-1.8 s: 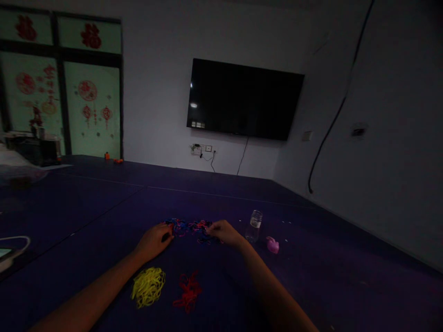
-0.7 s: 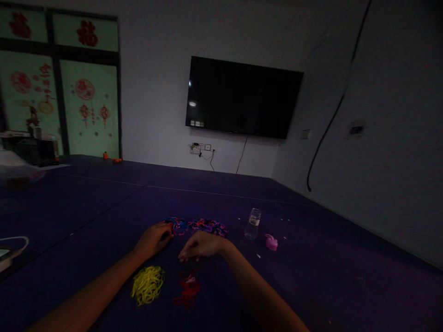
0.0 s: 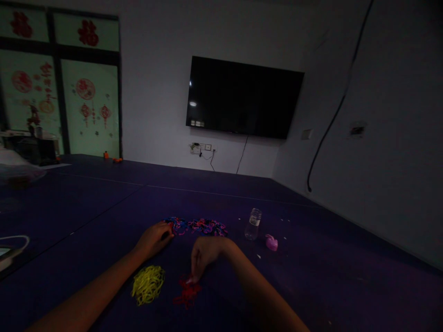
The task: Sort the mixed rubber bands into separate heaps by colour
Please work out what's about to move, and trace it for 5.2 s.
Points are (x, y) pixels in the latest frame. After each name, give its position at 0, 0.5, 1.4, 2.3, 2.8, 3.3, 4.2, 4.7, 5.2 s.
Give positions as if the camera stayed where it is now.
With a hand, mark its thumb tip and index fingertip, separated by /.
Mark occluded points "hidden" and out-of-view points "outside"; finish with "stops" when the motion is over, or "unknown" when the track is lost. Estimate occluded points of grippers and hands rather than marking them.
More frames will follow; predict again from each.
right hand: (196, 288)/(193, 279) (196, 288)/(195, 282) (195, 284)/(196, 277) (203, 237)/(198, 239) (193, 250)/(185, 254) (197, 235)/(195, 224) (205, 232)/(199, 230) (208, 232)/(200, 229) (204, 235)/(193, 228)

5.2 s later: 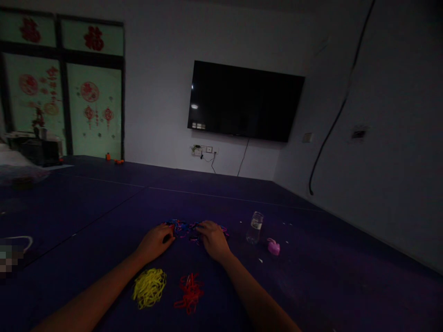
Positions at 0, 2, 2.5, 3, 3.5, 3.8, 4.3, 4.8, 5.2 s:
red rubber band: hidden (205, 226) (194, 270) hidden hidden hidden hidden hidden hidden
right hand: (205, 238)/(194, 230) (207, 230)/(202, 232) (197, 274)/(192, 276) (190, 262)/(184, 269) (204, 227)/(195, 225) (207, 227)/(200, 225) (207, 225)/(202, 227) stops

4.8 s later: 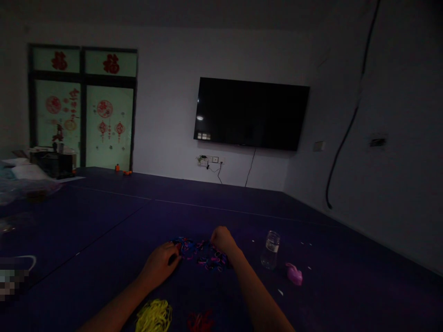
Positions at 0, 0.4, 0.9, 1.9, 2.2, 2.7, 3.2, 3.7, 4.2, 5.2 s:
right hand: (217, 243)/(211, 244) (217, 242)/(211, 242) (215, 246)/(214, 241) (227, 237)/(224, 239) (227, 242)/(223, 242) (219, 242)/(216, 242) (211, 241)/(210, 242) (211, 242)/(210, 242) (209, 250)/(208, 250) (212, 250)/(207, 250)

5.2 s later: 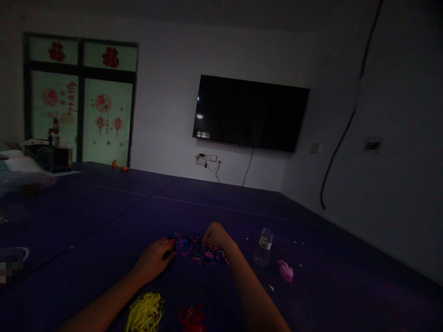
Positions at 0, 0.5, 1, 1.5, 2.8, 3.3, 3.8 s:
small bunch of red rubber bands: (205, 244) (206, 240) (207, 235) hidden (209, 239) (214, 239) (188, 308)
right hand: (207, 246)/(202, 246) (204, 259)/(203, 253) (206, 235)/(207, 240) (219, 241)/(217, 241) (215, 241)/(212, 240) (216, 243)/(214, 241) (189, 311)/(186, 309)

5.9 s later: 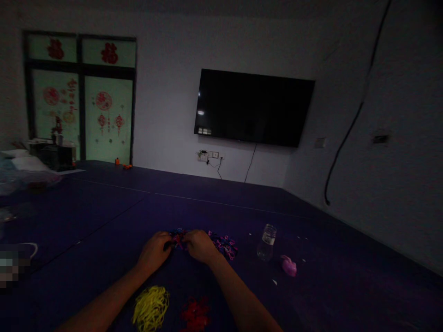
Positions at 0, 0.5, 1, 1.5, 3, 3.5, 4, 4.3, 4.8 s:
bunch of red rubber bands: (178, 239) (177, 239) (177, 239) (176, 240) (180, 239) (181, 241) (189, 263) (195, 283) (195, 302)
left hand: (170, 245)/(176, 246) (172, 244)/(173, 251) (170, 244)/(171, 249) (173, 240)/(175, 245) (177, 243)/(180, 245) (179, 246)/(183, 247) (176, 238)/(178, 238) (170, 235)/(173, 237) (174, 244)/(179, 247)
right hand: (189, 246)/(179, 245) (200, 238)/(199, 240) (191, 241)/(190, 242) (197, 238)/(194, 239) (175, 238)/(175, 241) (180, 227)/(178, 240) unknown

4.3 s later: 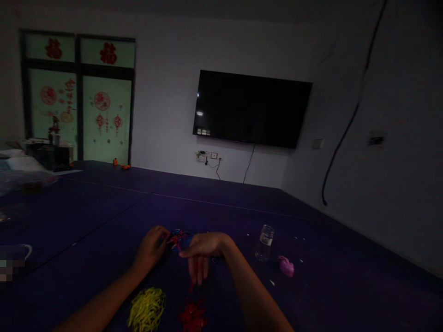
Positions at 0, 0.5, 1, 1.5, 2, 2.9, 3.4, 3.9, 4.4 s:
bunch of red rubber bands: (192, 284) (192, 304) hidden hidden hidden hidden hidden hidden hidden
red rubber band: hidden hidden hidden hidden hidden (185, 234) (189, 234) (194, 234) hidden
left hand: (168, 236)/(171, 238) (172, 245)/(177, 248) (169, 248)/(177, 251) (167, 249)/(173, 252) (165, 243)/(170, 244) (169, 249)/(178, 249) (168, 247)/(178, 247) (169, 248)/(180, 244) (168, 246)/(183, 242)
right hand: (177, 257)/(190, 274) (179, 249)/(185, 270) (184, 245)/(172, 243) (184, 244)/(179, 246) unknown

